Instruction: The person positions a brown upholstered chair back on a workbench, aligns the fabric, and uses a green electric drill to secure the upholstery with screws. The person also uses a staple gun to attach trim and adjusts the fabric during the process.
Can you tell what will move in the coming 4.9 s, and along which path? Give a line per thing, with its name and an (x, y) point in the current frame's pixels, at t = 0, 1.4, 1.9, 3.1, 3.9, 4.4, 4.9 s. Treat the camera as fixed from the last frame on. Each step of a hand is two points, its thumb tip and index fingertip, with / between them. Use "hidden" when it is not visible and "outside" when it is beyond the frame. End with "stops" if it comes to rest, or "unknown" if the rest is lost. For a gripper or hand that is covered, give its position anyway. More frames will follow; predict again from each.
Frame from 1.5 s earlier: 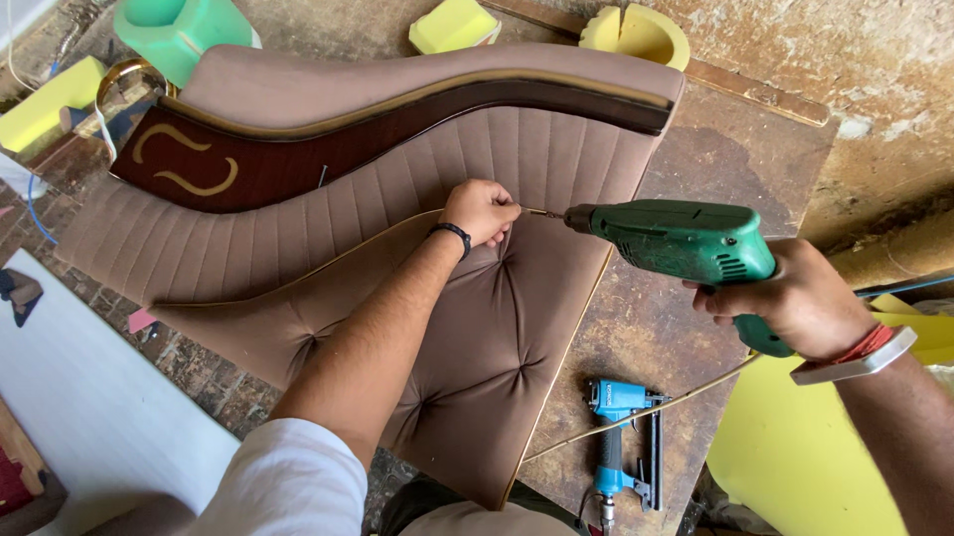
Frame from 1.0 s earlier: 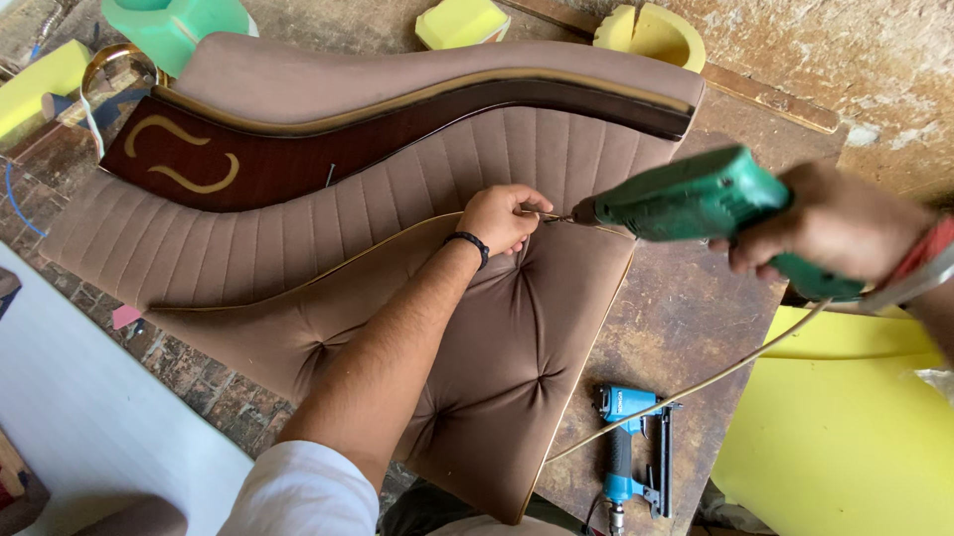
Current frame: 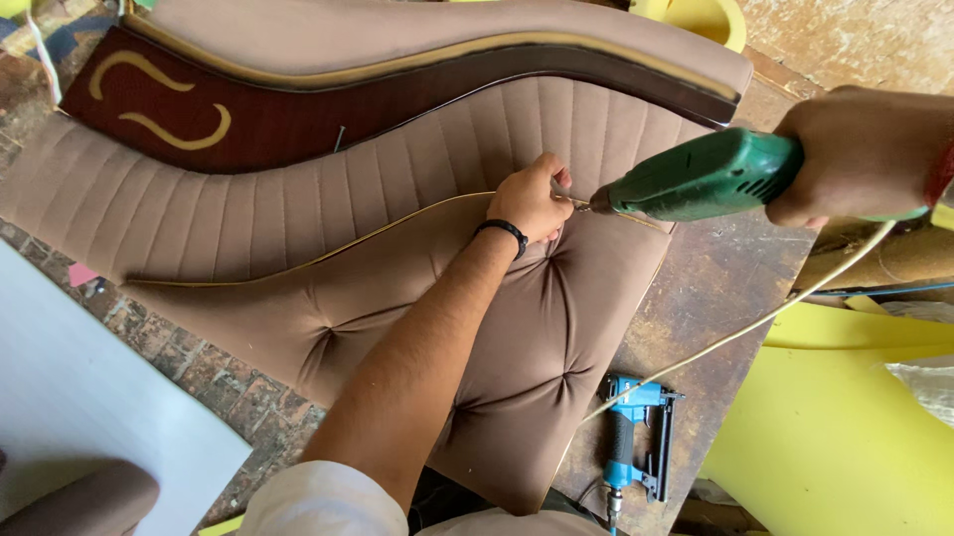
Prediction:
green electric drill: (704, 177) (776, 345) (646, 313) outside outside outside outside
left hand: (565, 206)/(561, 187) (575, 211)/(575, 207) (518, 355)/(498, 289) (545, 357)/(553, 357) (596, 441)/(588, 451) (580, 364)/(575, 364) (588, 362)/(582, 355)
right hand: (786, 223)/(808, 209) (754, 422)/(745, 355) (644, 396)/(606, 335) outside outside outside outside

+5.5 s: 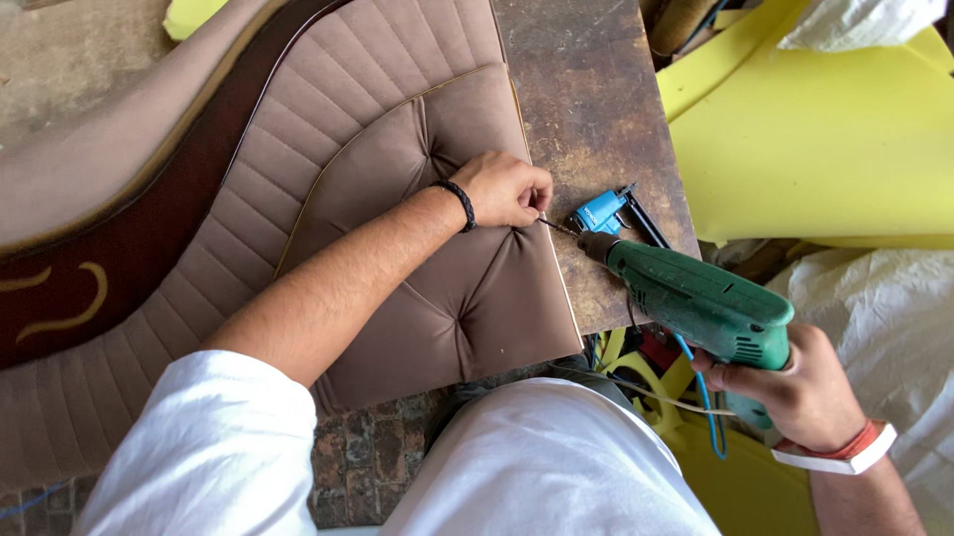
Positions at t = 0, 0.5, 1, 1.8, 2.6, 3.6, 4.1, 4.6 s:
green electric drill: (698, 301) (691, 303) (692, 309) (697, 332) (739, 339) (692, 259) (670, 193) (402, 101)
left hand: (530, 214)/(533, 208) (543, 214)/(553, 202) (551, 210)/(558, 205) (566, 183)/(570, 179) (573, 185)/(579, 179) (520, 165)/(544, 145) (507, 217)/(518, 205) (494, 195)/(494, 198)
right hand: (720, 379)/(709, 348) (727, 379)/(744, 366) (748, 379)/(745, 353) (757, 372)/(742, 342) (801, 397)/(773, 357) (727, 329)/(730, 298) (687, 266)/(673, 228) (446, 143)/(424, 72)

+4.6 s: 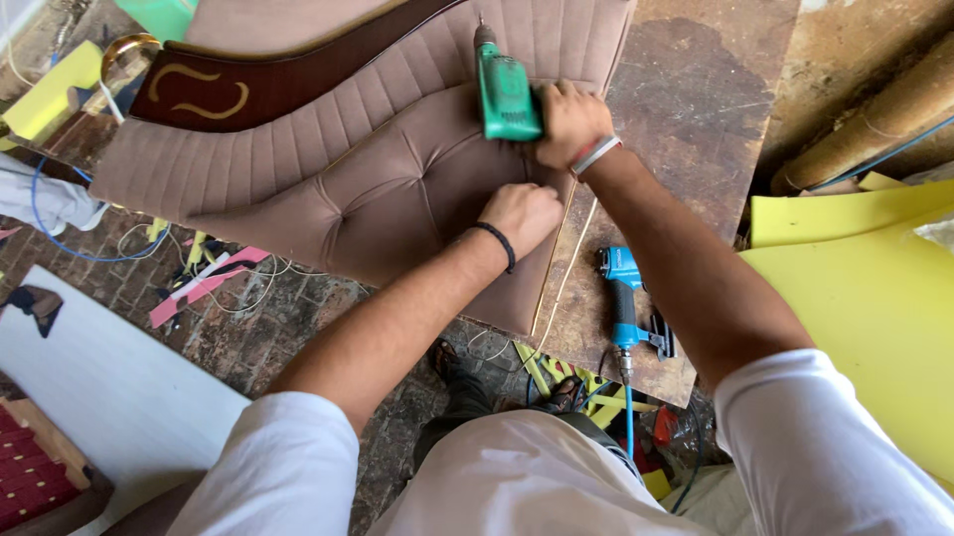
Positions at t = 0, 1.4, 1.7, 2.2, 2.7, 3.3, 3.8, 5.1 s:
green electric drill: (508, 98) (600, 154) (657, 296) (635, 299) (651, 281) (635, 296) (591, 338) (634, 243)
left hand: (542, 210)/(542, 213) (560, 225)/(560, 217) (563, 216)/(564, 210) (568, 211)/(568, 206) (571, 215)/(571, 211) (565, 223)/(567, 227) (568, 229)/(561, 225) (537, 182)/(536, 180)
right hand: (525, 147)/(537, 85) (607, 222)/(636, 160) (661, 364)/(683, 304) (657, 368)/(671, 350) (680, 350)/(704, 343) (632, 365)/(666, 355) (591, 405)/(614, 371) (616, 290)/(644, 276)

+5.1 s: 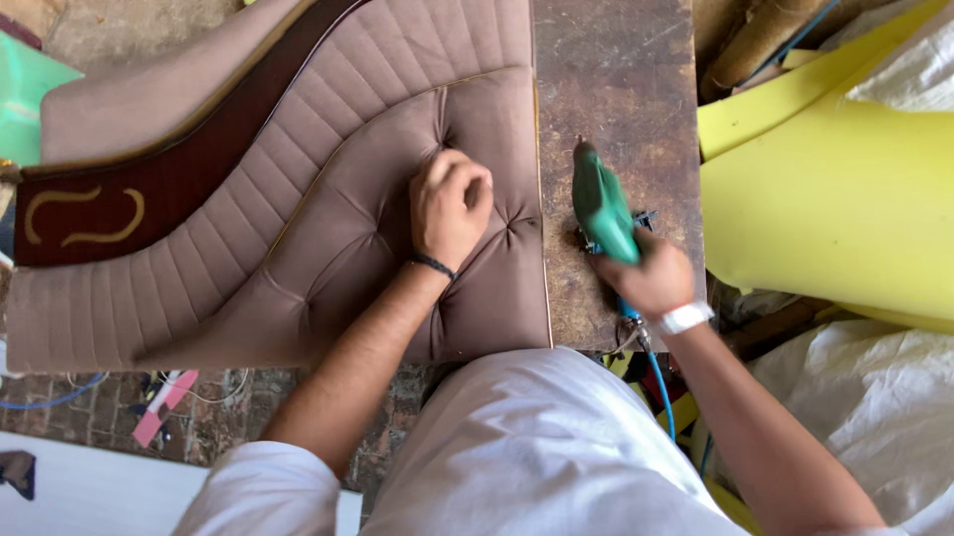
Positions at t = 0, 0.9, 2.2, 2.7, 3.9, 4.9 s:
green electric drill: (602, 208) hidden hidden hidden hidden (547, 234)
large metal scissors: hidden hidden outside outside outside (533, 370)
left hand: (486, 182)/(484, 182) (271, 211)/(217, 169) (15, 217)/(26, 210) outside outside (498, 309)/(508, 302)
right hand: (601, 263)/(622, 237) (401, 133)/(390, 103) (16, 195)/(27, 136) (54, 181)/(68, 140) (18, 247)/(20, 244) (523, 408)/(566, 358)

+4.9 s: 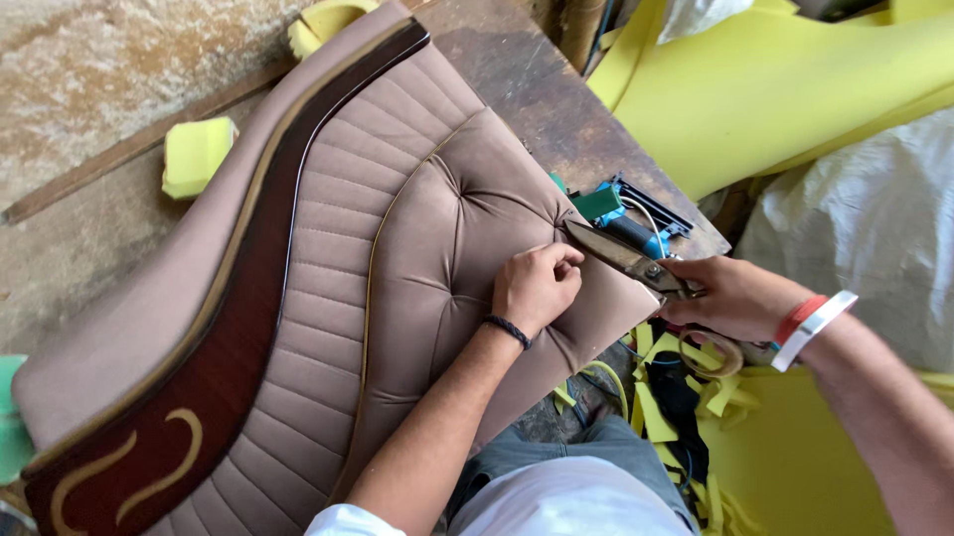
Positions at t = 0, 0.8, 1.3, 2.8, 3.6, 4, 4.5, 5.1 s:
green electric drill: (592, 203) (592, 203) (592, 203) (658, 182) (650, 176) (659, 167) (661, 167) (648, 164)
large metal scissors: (648, 272) (575, 258) (569, 264) (577, 256) (596, 251) stops
left hand: (574, 267)/(576, 258) (576, 233)/(527, 231) (579, 239)/(533, 240) (575, 226)/(535, 228) (592, 220)/(549, 224) stops
right hand: (655, 314)/(650, 266) (600, 310)/(592, 244) (588, 328)/(586, 259) (713, 208)/(700, 182) (731, 198)/(712, 180) (742, 164)/(705, 142) (759, 149)/(732, 143) (728, 127)/(716, 118)

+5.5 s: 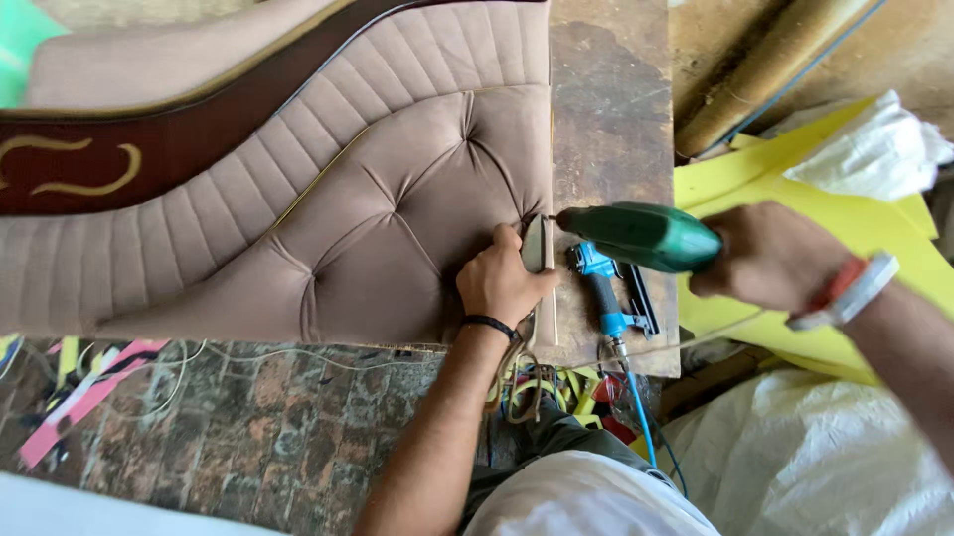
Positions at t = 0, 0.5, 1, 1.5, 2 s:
green electric drill: (644, 237) (639, 205) (534, 168) (532, 171) (479, 221)
large metal scissors: (529, 290) (487, 282) (475, 291) (456, 291) (367, 352)
left hand: (554, 270)/(514, 242) (503, 265)/(466, 247) (475, 249)/(447, 250) (449, 238)/(440, 243) (353, 264)/(363, 288)
right hand: (700, 286)/(710, 266) (665, 264)/(639, 240) (548, 227)/(525, 189) (549, 232)/(516, 194) (491, 290)/(455, 257)

